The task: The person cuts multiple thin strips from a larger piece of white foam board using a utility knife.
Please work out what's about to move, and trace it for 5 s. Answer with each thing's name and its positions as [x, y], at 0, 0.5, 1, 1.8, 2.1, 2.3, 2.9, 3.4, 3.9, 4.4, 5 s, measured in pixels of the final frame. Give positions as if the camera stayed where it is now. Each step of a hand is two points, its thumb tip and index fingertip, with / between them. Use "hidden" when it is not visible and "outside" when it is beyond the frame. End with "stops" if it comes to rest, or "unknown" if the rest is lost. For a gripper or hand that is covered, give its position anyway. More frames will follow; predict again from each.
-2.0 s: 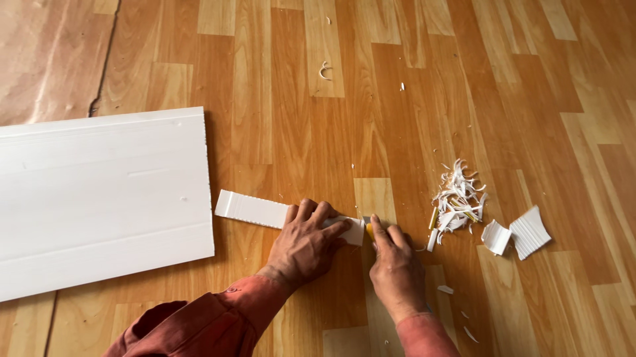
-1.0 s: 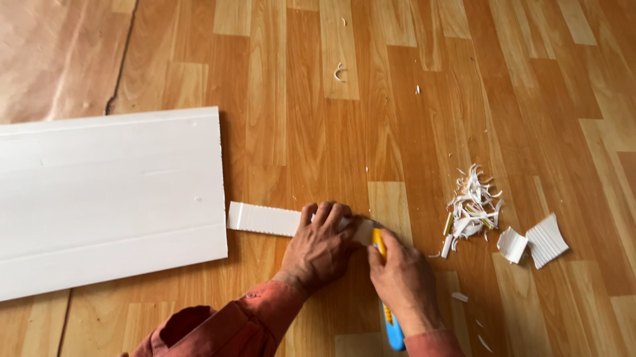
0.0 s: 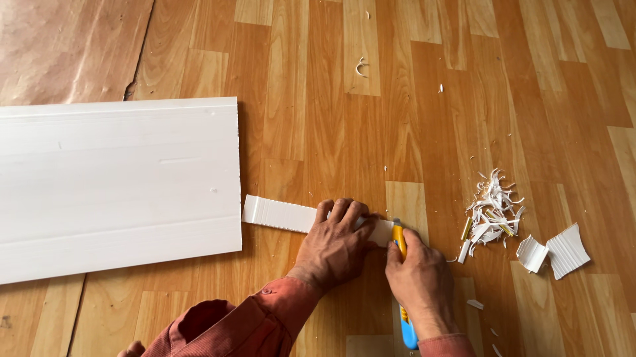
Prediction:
yellow and blue utility knife: [403, 284] [403, 286] [410, 288] [415, 322] [450, 294] [451, 289] [454, 276] stops
long narrow white foam board strip: [318, 221] [319, 220] [323, 225] [330, 230] [360, 225] [386, 227] [399, 217] [346, 204] [342, 213] [338, 218] [322, 202]
left hand: [377, 248]/[374, 220] [377, 247]/[374, 218] [378, 248]/[360, 220] [380, 250]/[368, 223] [374, 236]/[384, 227] [381, 233]/[395, 225] [398, 227]/[412, 234] [375, 210]/[394, 217] [370, 223]/[389, 229] [363, 235]/[383, 239] [336, 217]/[373, 187]
right hand: [391, 242]/[401, 233] [391, 244]/[400, 234] [395, 246]/[403, 239] [401, 282]/[412, 278] [422, 270]/[444, 246] [400, 271]/[417, 236] [444, 264]/[438, 254] [454, 236]/[450, 223] [477, 214]/[472, 206] [484, 206]/[480, 205] [461, 265]/[472, 271]

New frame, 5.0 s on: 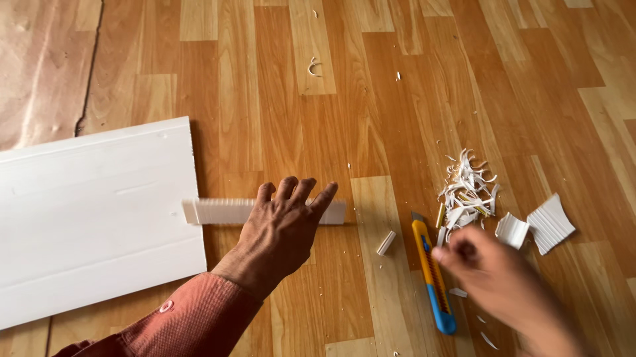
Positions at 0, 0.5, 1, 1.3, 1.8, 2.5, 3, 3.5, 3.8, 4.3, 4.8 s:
yellow and blue utility knife: [432, 276] [436, 266] [444, 233] [377, 278] [369, 280] [365, 275] [365, 282] [378, 297] [419, 253] [405, 254] [405, 258]
long narrow white foam board strip: [264, 211] [269, 215] [278, 215] stops
small white foam offcut: [386, 243] [386, 243] [428, 202] stops
left hand: [295, 223]/[330, 186] [302, 248]/[325, 204] [313, 269]/[330, 211] [333, 280]/[329, 212] [343, 287]/[331, 213] [349, 308]/[333, 211] [343, 311]/[334, 207] [347, 306]/[334, 207] [345, 318]/[332, 209] stops
right hand: [438, 253]/[454, 258] [420, 249]/[442, 246] [436, 216]/[437, 215] [358, 247]/[367, 228] [356, 250]/[368, 222] [353, 241]/[368, 213] [351, 250]/[368, 226] [363, 267]/[372, 239] [392, 231]/[395, 203] [385, 237]/[381, 206] [383, 243]/[376, 213]

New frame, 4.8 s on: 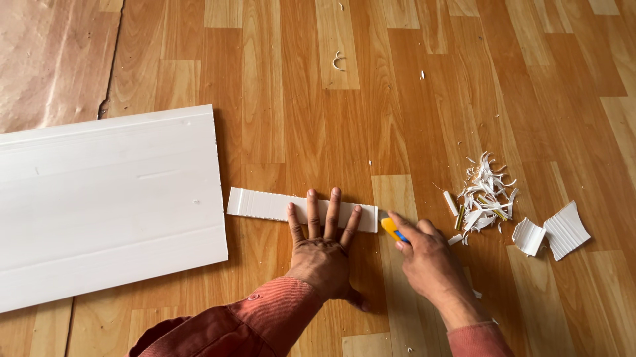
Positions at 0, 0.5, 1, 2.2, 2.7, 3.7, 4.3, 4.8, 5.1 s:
yellow and blue utility knife: [423, 258] [428, 268] [423, 272] [391, 267] [377, 269] [384, 269] [389, 285] [383, 300] [383, 300]
left hand: [366, 316]/[354, 206] [364, 313]/[354, 206] [368, 316]/[355, 206] [374, 300]/[355, 201] [372, 291]/[354, 202] [376, 301]/[357, 203] [365, 285]/[358, 205] [366, 282]/[358, 205] [367, 288]/[358, 206]
right hand: [399, 242]/[393, 212] [399, 257]/[388, 224] [398, 263]/[386, 236] [371, 232]/[382, 204] [365, 233]/[377, 205] [370, 235]/[380, 205] [371, 250]/[382, 222] [372, 262]/[382, 233] [373, 264]/[382, 234]

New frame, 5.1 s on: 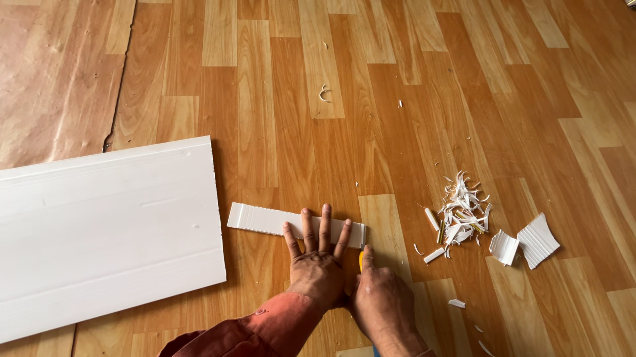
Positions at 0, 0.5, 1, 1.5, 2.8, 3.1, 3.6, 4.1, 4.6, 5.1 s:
yellow and blue utility knife: [372, 309] [409, 266] [399, 259] [407, 275] [393, 280] [387, 282] [380, 282] stops
long narrow white foam board strip: [296, 225] [296, 225] [296, 225] [296, 225] [305, 238] stops
left hand: [356, 298]/[346, 220] [364, 310]/[345, 217] [361, 310]/[344, 216] [363, 310]/[343, 217] [338, 265]/[348, 225] [338, 260]/[347, 227] stops
right hand: [361, 275]/[369, 247] [386, 248]/[390, 228] [373, 244]/[378, 226] [374, 261]/[375, 240] [375, 254]/[381, 231] [367, 252]/[375, 228] [365, 254]/[372, 229] stops

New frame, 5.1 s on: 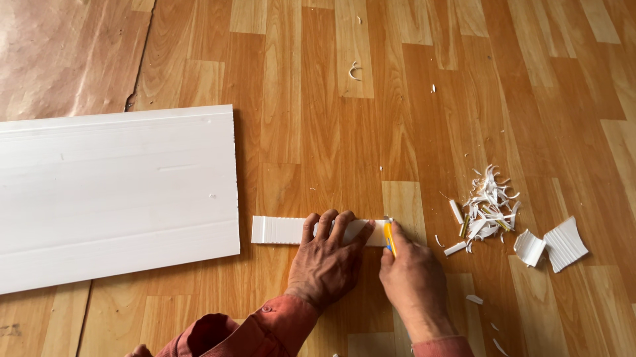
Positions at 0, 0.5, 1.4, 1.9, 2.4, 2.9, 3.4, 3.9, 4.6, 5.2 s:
yellow and blue utility knife: [399, 281] [397, 284] [440, 285] [429, 274] [435, 271] [440, 276] [445, 286] [421, 257] [400, 250] [402, 252]
short ribbed white foam sliver: hidden hidden hidden hidden hidden hidden [399, 240] [396, 235] [387, 234] hidden
right hand: [383, 251]/[393, 225] [383, 261]/[394, 228] [420, 265]/[424, 242] [411, 254]/[413, 227] [413, 252]/[409, 227] [414, 258]/[401, 231] [422, 270]/[407, 245] [388, 238]/[397, 231] [384, 235]/[394, 234] [388, 232]/[394, 225]

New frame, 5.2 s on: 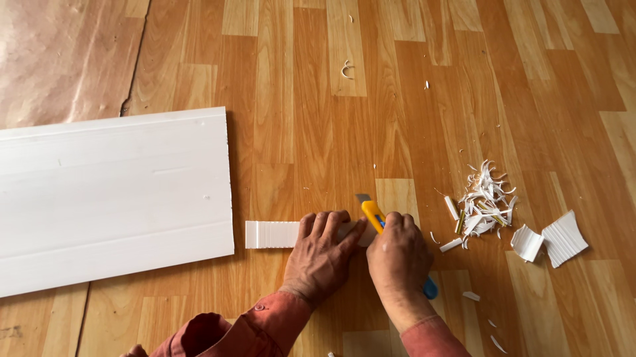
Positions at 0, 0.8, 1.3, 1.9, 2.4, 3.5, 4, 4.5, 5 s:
yellow and blue utility knife: [397, 247] [440, 250] [398, 269] [397, 278] [393, 280] [394, 286] [394, 305] [402, 273] [385, 275]
right hand: [383, 227]/[389, 220] [423, 225]/[435, 225] [370, 249]/[382, 239] [380, 251]/[389, 252] [378, 251]/[389, 251] [379, 258]/[389, 254] [381, 276]/[391, 277] [383, 248]/[387, 219] [371, 249]/[374, 216]

